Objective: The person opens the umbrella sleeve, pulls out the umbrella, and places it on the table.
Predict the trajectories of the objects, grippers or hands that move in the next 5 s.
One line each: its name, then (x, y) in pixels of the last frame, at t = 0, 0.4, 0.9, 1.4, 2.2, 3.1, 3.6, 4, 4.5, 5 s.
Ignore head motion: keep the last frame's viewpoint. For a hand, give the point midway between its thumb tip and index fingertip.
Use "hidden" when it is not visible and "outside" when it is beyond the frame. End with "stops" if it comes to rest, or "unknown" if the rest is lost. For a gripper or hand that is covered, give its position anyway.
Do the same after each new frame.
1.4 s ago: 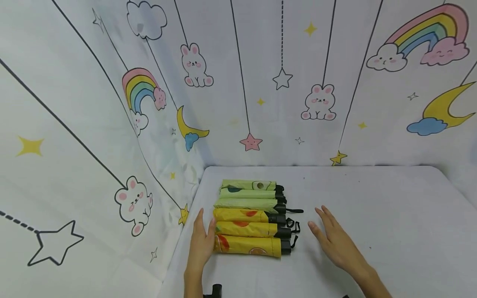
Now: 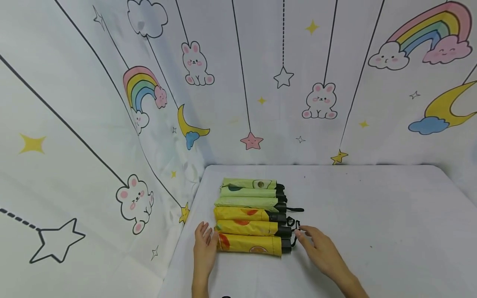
left hand: (210, 227) (209, 230) (208, 233) (206, 234) stops
right hand: (300, 229) (292, 236) (290, 246) (288, 248) (286, 244) (292, 239) (298, 238) (301, 238) (308, 239) (312, 240)

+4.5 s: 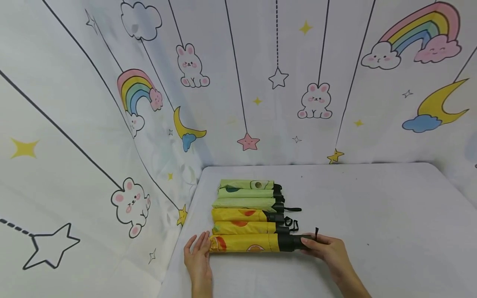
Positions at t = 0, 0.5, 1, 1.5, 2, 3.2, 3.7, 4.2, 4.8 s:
black and yellow folded umbrella: (290, 242) (293, 244) (295, 243) (297, 245) (298, 245) (300, 247) (303, 248) (303, 248) (307, 247)
right hand: (305, 238) (309, 239) (312, 240) (315, 241) (316, 242) (321, 244) (324, 245) (329, 245) (336, 245)

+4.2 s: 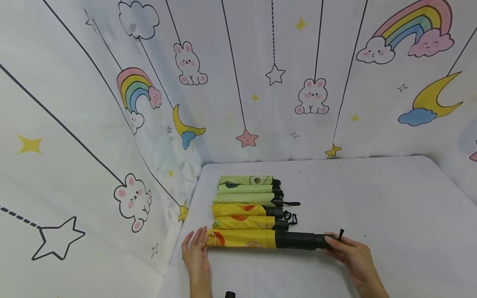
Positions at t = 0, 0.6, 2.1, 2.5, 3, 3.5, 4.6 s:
black and yellow folded umbrella: (302, 240) (305, 240) (313, 241) (316, 241) (319, 244) (323, 249) (321, 260)
right hand: (326, 237) (333, 237) (351, 239) (358, 240) (364, 244) (368, 248) (364, 256)

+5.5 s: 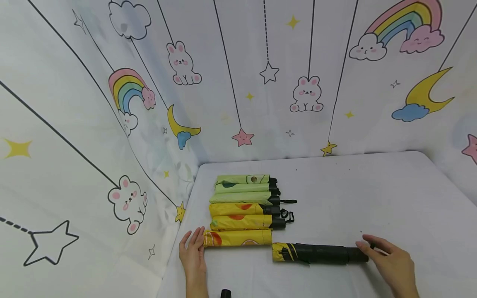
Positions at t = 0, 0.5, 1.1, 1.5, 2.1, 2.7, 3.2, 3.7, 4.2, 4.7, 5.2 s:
left hand: (196, 234) (196, 233) (196, 233) (196, 230) (198, 220) (205, 216) stops
right hand: (365, 240) (360, 229) (335, 217) (319, 214) (306, 217) (293, 221) (288, 224) (286, 225) (284, 223) (283, 222) (279, 218)

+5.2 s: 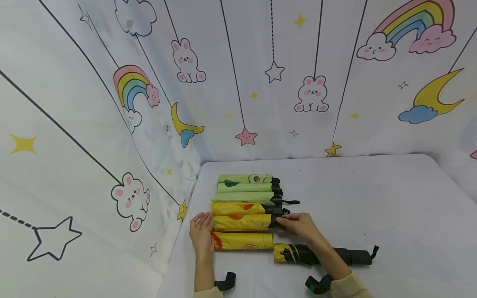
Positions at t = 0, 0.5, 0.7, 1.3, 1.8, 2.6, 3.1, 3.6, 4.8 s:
black and yellow folded umbrella: (276, 222) (277, 221) (277, 220) (278, 220) (278, 221) (280, 222) (281, 222) (282, 222) (287, 223)
right hand: (281, 219) (281, 218) (282, 217) (284, 217) (287, 217) (292, 218) (295, 218) (297, 218) (303, 219)

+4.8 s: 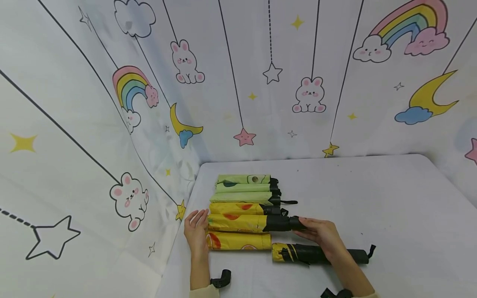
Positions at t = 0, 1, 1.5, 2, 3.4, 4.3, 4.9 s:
black and yellow folded umbrella: (285, 223) (287, 223) (287, 223) (289, 224) (293, 225) stops
right hand: (301, 219) (303, 220) (306, 220) (309, 220) (316, 221) (323, 222) (327, 222)

